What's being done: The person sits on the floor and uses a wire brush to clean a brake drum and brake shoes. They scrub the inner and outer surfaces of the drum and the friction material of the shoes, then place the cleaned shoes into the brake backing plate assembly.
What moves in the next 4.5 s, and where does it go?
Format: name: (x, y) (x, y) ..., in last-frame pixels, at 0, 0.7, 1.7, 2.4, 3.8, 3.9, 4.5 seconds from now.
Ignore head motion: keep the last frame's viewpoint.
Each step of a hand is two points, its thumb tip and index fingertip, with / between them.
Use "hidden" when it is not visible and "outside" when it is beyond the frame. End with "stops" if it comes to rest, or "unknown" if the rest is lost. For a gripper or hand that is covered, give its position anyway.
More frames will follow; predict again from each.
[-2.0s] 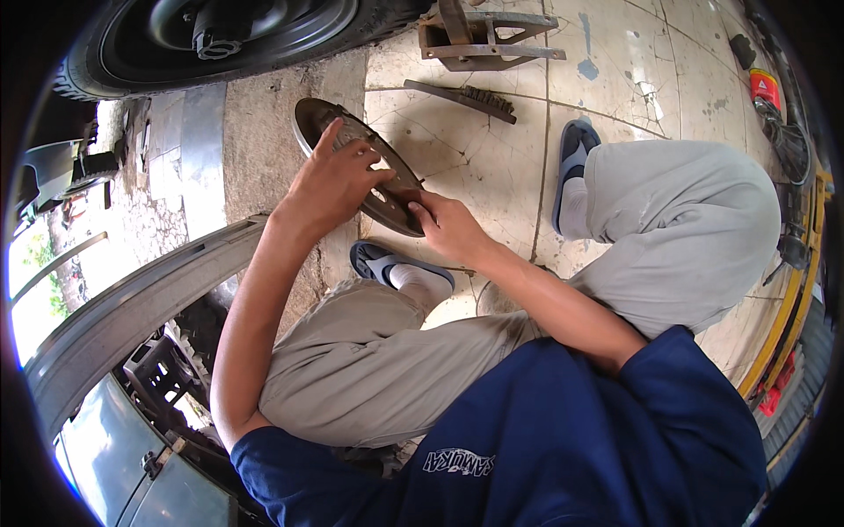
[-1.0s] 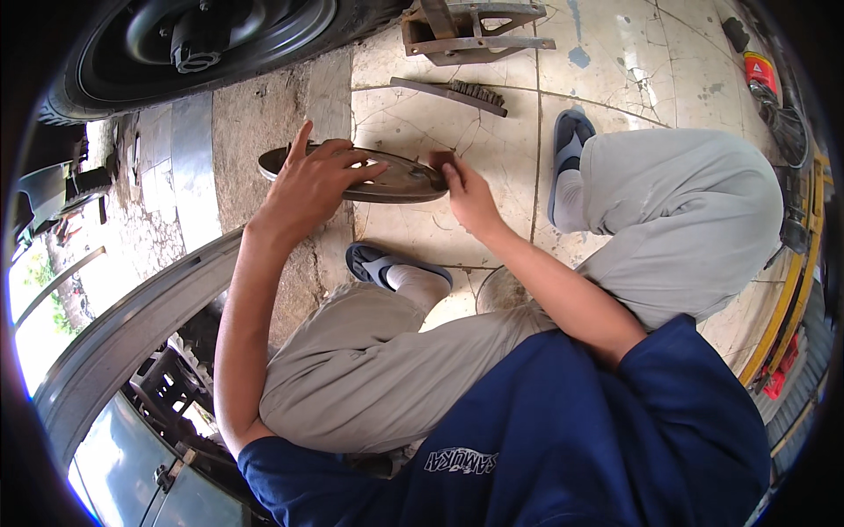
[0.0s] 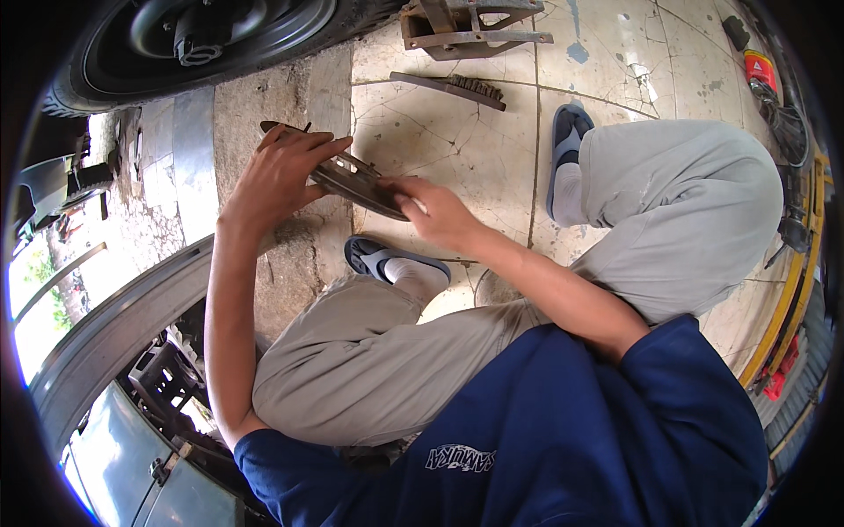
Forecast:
round metal brake backing plate: (339, 171) (326, 185) (353, 155) (356, 172) stops
brown sandpaper piece: (386, 188) (365, 223) (422, 154) (443, 145) (411, 175) stops
left hand: (322, 187)/(347, 141) (289, 219)/(320, 162) (337, 149)/(341, 128) (324, 180)/(337, 140) (309, 162)/(329, 133) (309, 162)/(328, 132) (312, 159)/(335, 129)
right hand: (400, 196)/(383, 181) (382, 232)/(369, 223) (417, 165)/(416, 151) (440, 146)/(429, 135) (417, 175)/(399, 169) (416, 173)/(398, 167) (414, 182)/(401, 174)

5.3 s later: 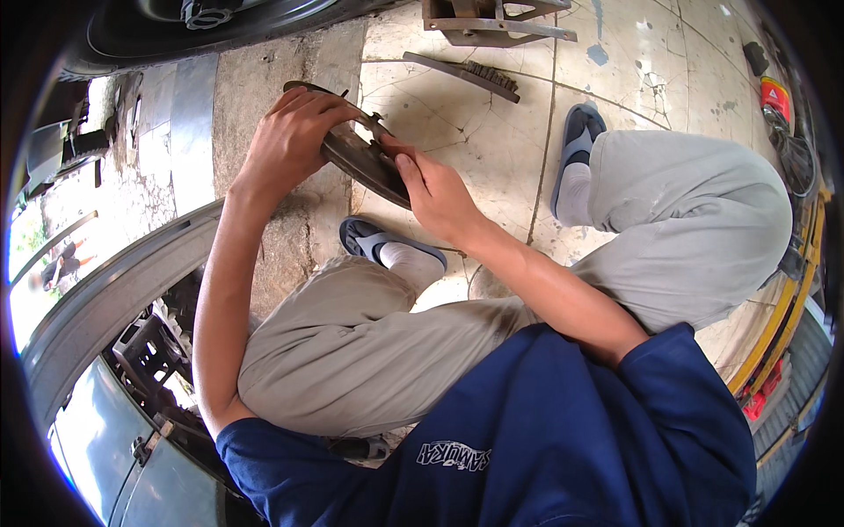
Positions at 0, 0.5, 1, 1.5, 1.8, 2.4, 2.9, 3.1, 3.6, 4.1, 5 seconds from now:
round metal brake backing plate: (355, 144) (362, 147) (367, 141) (346, 116) (323, 123) (364, 145) (368, 143) (366, 147) (366, 147) (366, 147) (406, 125)
brown sandpaper piece: (393, 149) (397, 157) (458, 122) (466, 155) (466, 157) (478, 141) (484, 155) (476, 161) (487, 167) stops
rusty pedal and bracket assembly: (479, 18) (479, 18) (479, 18) (479, 18) (479, 18) (479, 18) (479, 18) (479, 18) (479, 18) (472, 7) outside
left hand: (328, 141)/(356, 109) (334, 148)/(377, 107) (338, 120)/(364, 94) (319, 103)/(313, 89) (291, 113)/(281, 117) (305, 175)/(315, 171) (308, 173)/(315, 175) (311, 179)/(319, 180) (253, 169)/(255, 152) (375, 144)/(355, 133) (444, 114)/(432, 111)
right hand: (398, 158)/(384, 145) (402, 162)/(388, 152) (481, 101)/(464, 100) (473, 146)/(469, 148) (467, 154)/(463, 152) (486, 153)/(486, 145) (483, 165)/(491, 148) (478, 158)/(486, 141) outside outside outside

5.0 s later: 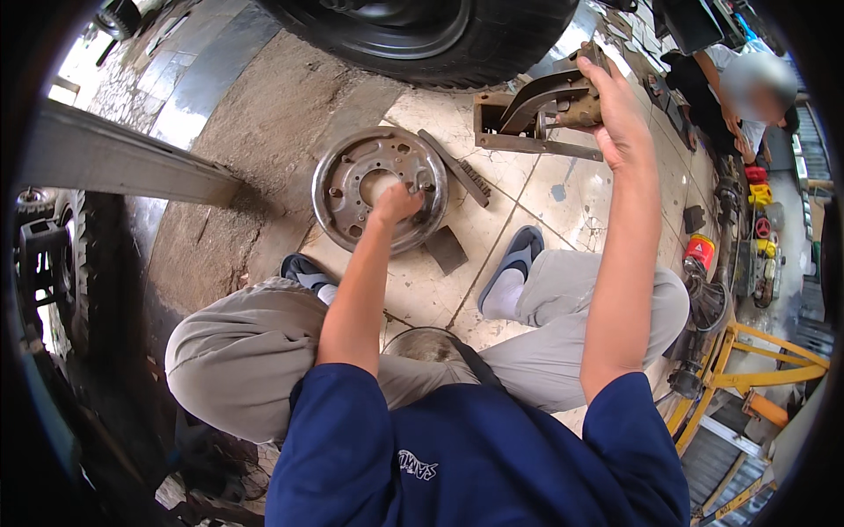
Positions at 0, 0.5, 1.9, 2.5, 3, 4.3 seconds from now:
wooden-handled wire brush: (458, 167) (458, 167) (458, 167) hidden hidden (465, 187)
rusty pedal and bracket assembly: (537, 116) (410, 150) (387, 193) (375, 198) (381, 195) (378, 211)
left hand: (418, 194)/(407, 187) (353, 129)/(367, 65) (438, 188)/(407, 202) (339, 298)/(358, 232) (336, 286)/(376, 211) (356, 178)/(350, 171)
right hand: (578, 55)/(577, 54) (412, 87)/(428, 71) (388, 156)/(388, 146) (479, 145)/(483, 133) (448, 173)/(450, 157) (490, 225)/(475, 205)

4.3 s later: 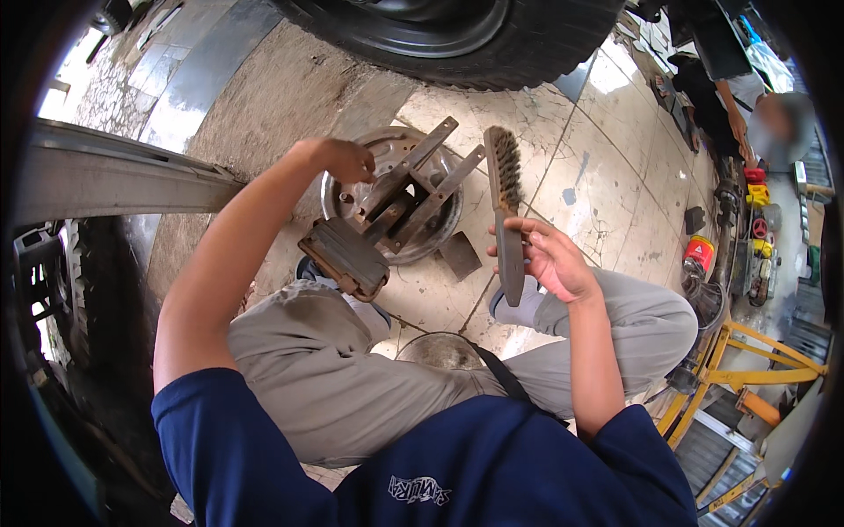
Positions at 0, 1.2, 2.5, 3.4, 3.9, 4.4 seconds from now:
wooden-handled wire brush: (505, 211) (441, 227) (459, 205) (462, 196) (463, 208) (445, 222)
left hand: (374, 182)/(366, 173) (369, 177)/(365, 158) (365, 213)/(361, 190) (364, 205)/(344, 186) (360, 203)/(350, 175) (358, 202)/(340, 180)
right hand: (521, 243)/(504, 221) (456, 268)/(453, 232) (469, 241)/(465, 208) (469, 233)/(469, 196) (466, 245)/(470, 209) (452, 263)/(455, 225)

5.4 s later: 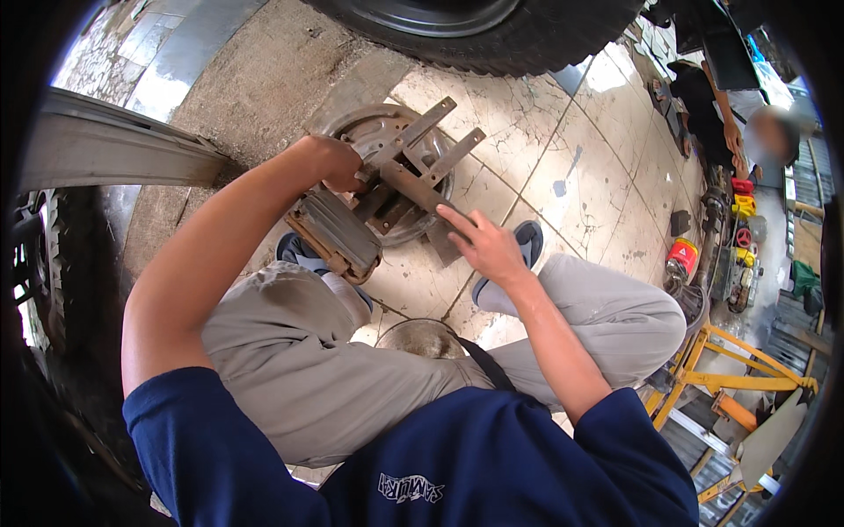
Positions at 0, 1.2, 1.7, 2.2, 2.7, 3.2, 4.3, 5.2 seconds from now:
wooden-handled wire brush: (426, 199) (443, 171) (429, 192) (441, 185) (483, 149) (445, 143) (440, 127) (445, 135)
left hand: (364, 190)/(341, 175) (346, 198)/(329, 168) (346, 197)/(322, 170) (357, 203)/(340, 184) (355, 197)/(345, 182) (355, 197)/(343, 183) (340, 206)/(333, 182) (352, 200)/(328, 180)
right hand: (456, 238)/(441, 205) (458, 216)/(449, 180) (459, 233)/(448, 198) (455, 228)/(451, 192) (475, 185)/(488, 148) (452, 186)/(449, 147) (447, 166)/(443, 128) (448, 180)/(444, 143)

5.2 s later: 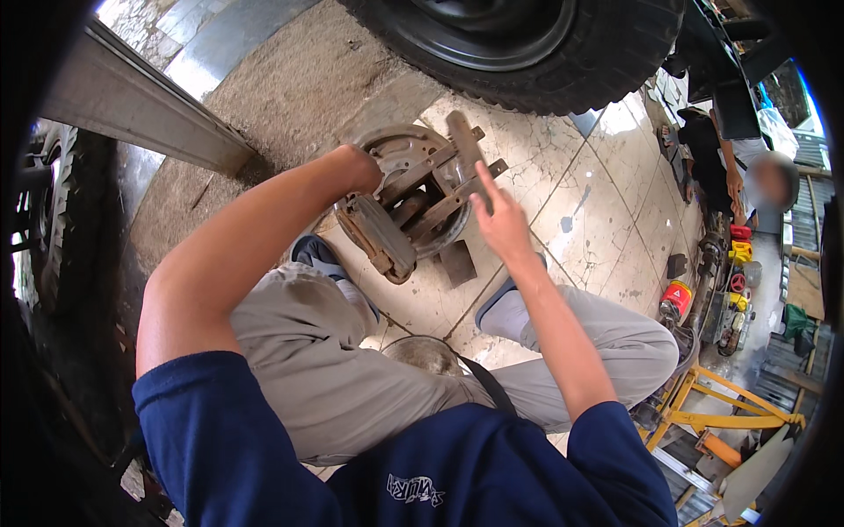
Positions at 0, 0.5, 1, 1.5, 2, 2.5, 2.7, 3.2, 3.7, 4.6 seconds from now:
wooden-handled wire brush: (471, 161) (481, 165) (441, 192) (442, 191) (456, 169) (454, 168) (456, 167) (449, 169) (448, 185) (484, 161)
left hand: (372, 211)/(351, 190) (370, 207)/(350, 190) (367, 207)/(348, 189) (362, 205)/(352, 191) (360, 206)/(348, 191) (349, 160)/(331, 147) (347, 154)/(327, 143) (380, 134)/(373, 121) (395, 149)/(378, 137) (465, 145)/(432, 168)
right hand: (468, 203)/(469, 168) (478, 208)/(477, 175) (461, 217)/(457, 182) (463, 218)/(455, 185) (472, 196)/(467, 162) (466, 202)/(464, 164) (467, 200)/(466, 162) (470, 205)/(466, 167) (471, 216)/(469, 178) (482, 203)/(484, 167)

